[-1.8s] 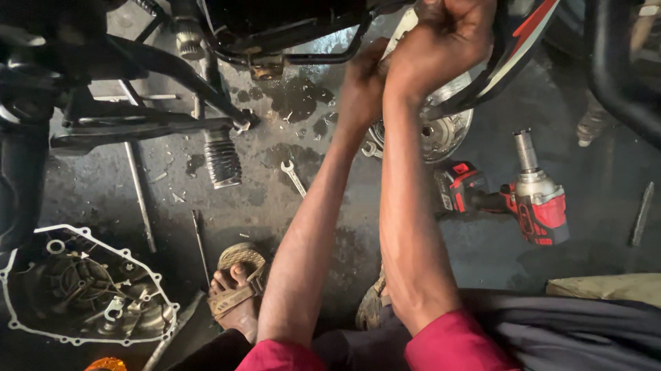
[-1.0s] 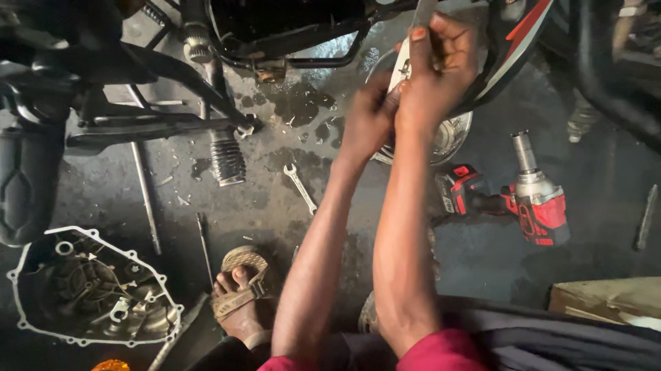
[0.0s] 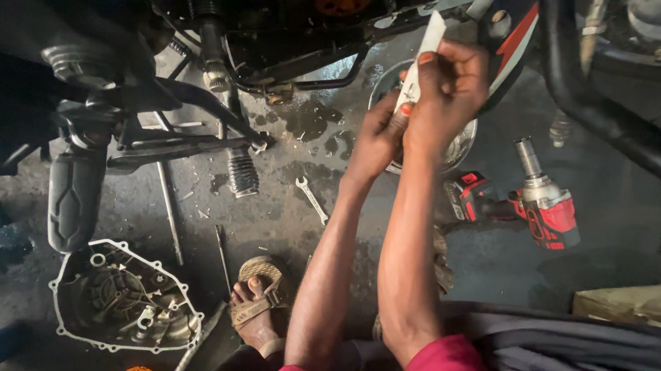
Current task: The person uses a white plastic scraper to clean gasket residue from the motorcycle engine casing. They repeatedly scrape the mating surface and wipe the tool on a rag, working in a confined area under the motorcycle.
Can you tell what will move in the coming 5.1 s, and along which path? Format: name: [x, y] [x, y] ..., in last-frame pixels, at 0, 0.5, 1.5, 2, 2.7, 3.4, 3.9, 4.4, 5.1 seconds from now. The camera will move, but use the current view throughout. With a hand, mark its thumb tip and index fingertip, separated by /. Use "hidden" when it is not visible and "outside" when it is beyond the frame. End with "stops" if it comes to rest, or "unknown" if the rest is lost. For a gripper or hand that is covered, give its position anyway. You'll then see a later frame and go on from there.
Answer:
white flat scraper blade: [418, 66] [420, 63] [421, 63] [430, 77] [440, 114] [426, 134] [368, 146] [385, 138] hidden
left hand: [409, 106]/[419, 103] [404, 100]/[416, 99] [405, 101]/[413, 106] [417, 103]/[412, 104] [436, 102]/[423, 98] [331, 202]/[330, 193] [328, 154]/[326, 110] [366, 177]/[359, 155] [338, 160]/[355, 154]
right hand: [427, 55]/[441, 53] [420, 53]/[435, 51] [425, 55]/[441, 55] [439, 70]/[455, 70] [458, 98]/[458, 100] [487, 111]/[478, 106] [412, 109]/[411, 100] [372, 156]/[380, 128] [346, 165]/[357, 151]

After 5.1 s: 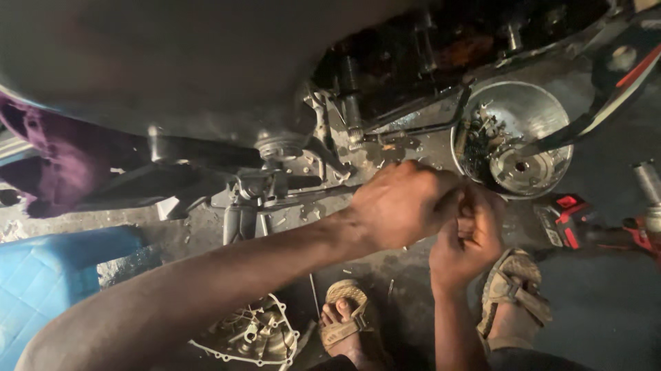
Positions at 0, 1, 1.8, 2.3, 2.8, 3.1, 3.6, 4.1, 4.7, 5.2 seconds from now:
white flat scraper blade: hidden [447, 171] [457, 32] [456, 44] [453, 54] [455, 55] [458, 54] [450, 56] [441, 63] [447, 63]
left hand: [457, 198]/[470, 190] [458, 154]/[451, 142] [467, 19]/[461, 1] [459, 15]/[459, 4] [476, 11]/[475, 4] [467, 29]/[480, 12] [474, 15]/[471, 23] [459, 21]/[467, 20] [429, 60]/[438, 28] [450, 65]/[468, 21]
right hand: [455, 199]/[465, 184] [441, 176]/[433, 181] [448, 51]/[432, 58] [428, 55]/[459, 14] [409, 63]/[413, 73] [420, 51]/[444, 36] [415, 60]/[440, 30] [402, 64]/[446, 19] [401, 65]/[446, 23] [406, 59]/[459, 21]

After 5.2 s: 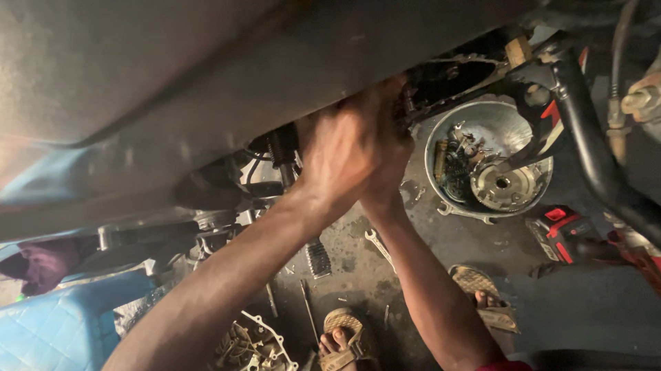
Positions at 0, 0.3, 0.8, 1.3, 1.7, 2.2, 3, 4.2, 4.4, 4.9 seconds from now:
left hand: [379, 117]/[388, 79] [371, 91]/[367, 77] [370, 112]/[370, 84] [361, 131]/[365, 113] [386, 131]/[376, 109] [369, 130]/[367, 110] [390, 126]/[384, 112] [388, 99]/[399, 79] [369, 96]/[370, 95] [380, 99]/[376, 90]
right hand: [345, 113]/[383, 77] [339, 121]/[373, 83] [341, 122]/[358, 96] [339, 125]/[347, 111] [347, 121]/[365, 98] [346, 124]/[353, 122] [352, 116]/[373, 97] [356, 109]/[388, 81] [350, 111]/[381, 78] [349, 111]/[380, 78]

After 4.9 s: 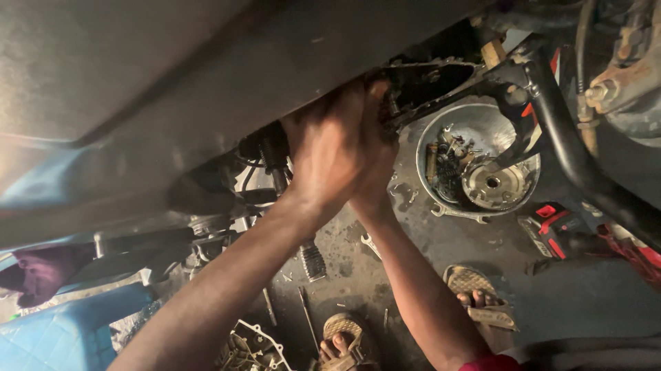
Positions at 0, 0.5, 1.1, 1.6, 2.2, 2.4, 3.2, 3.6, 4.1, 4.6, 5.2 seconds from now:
left hand: [367, 103]/[363, 95] [355, 111]/[358, 89] [352, 113]/[344, 80] [362, 116]/[361, 79] [353, 107]/[352, 89] [352, 103]/[355, 90] [363, 99]/[360, 95] [348, 101]/[352, 85] [366, 110]/[358, 91] [373, 106]/[371, 87] [351, 106]/[353, 91]
right hand: [339, 117]/[367, 84] [339, 117]/[365, 84] [338, 117]/[366, 84] [338, 116]/[367, 83] [338, 118]/[368, 84] [340, 117]/[370, 84] [339, 115]/[366, 82] [337, 116]/[364, 81] [336, 118]/[361, 84] [336, 117]/[363, 85] [342, 114]/[352, 98]

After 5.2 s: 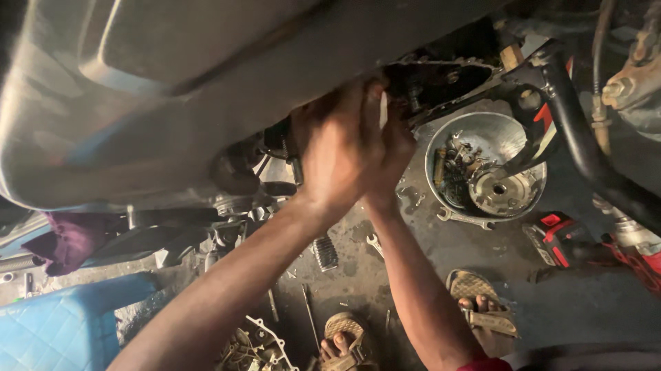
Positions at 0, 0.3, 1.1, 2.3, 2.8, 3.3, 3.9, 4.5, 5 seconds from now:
left hand: [375, 100]/[377, 86] [365, 96]/[367, 86] [365, 103]/[367, 97] [396, 114]/[395, 84] [391, 133]/[390, 81] [374, 135]/[387, 87] [375, 116]/[390, 77] [372, 117]/[380, 74] [371, 128]/[387, 77]
right hand: [361, 110]/[372, 96] [361, 108]/[366, 104] [356, 117]/[357, 111] [361, 114]/[381, 90] [348, 115]/[379, 85] [347, 122]/[378, 91] [341, 120]/[380, 84] [336, 123]/[383, 82] [335, 126]/[377, 88]

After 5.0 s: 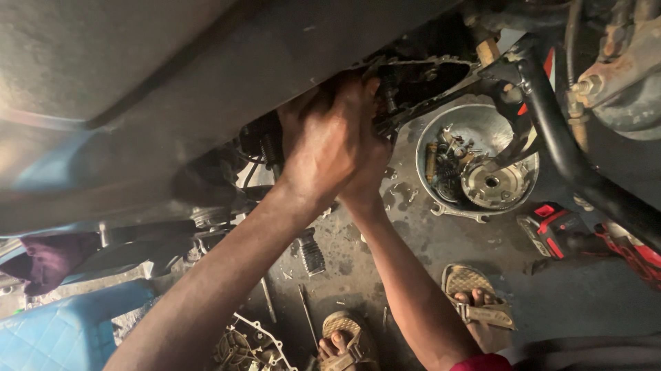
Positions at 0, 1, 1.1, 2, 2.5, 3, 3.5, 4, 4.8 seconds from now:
left hand: [354, 127]/[367, 76] [352, 119]/[365, 77] [352, 118]/[365, 78] [352, 127]/[362, 77] [356, 114]/[360, 78] [354, 126]/[369, 76] [356, 126]/[374, 71] [339, 143]/[353, 108] [351, 128]/[371, 79]
right hand: [317, 128]/[358, 87] [316, 127]/[352, 86] [316, 127]/[350, 88] [319, 129]/[345, 95] [318, 127]/[348, 95] [325, 128]/[343, 110] [323, 130]/[344, 110] [328, 129]/[351, 106] [322, 129]/[349, 103]

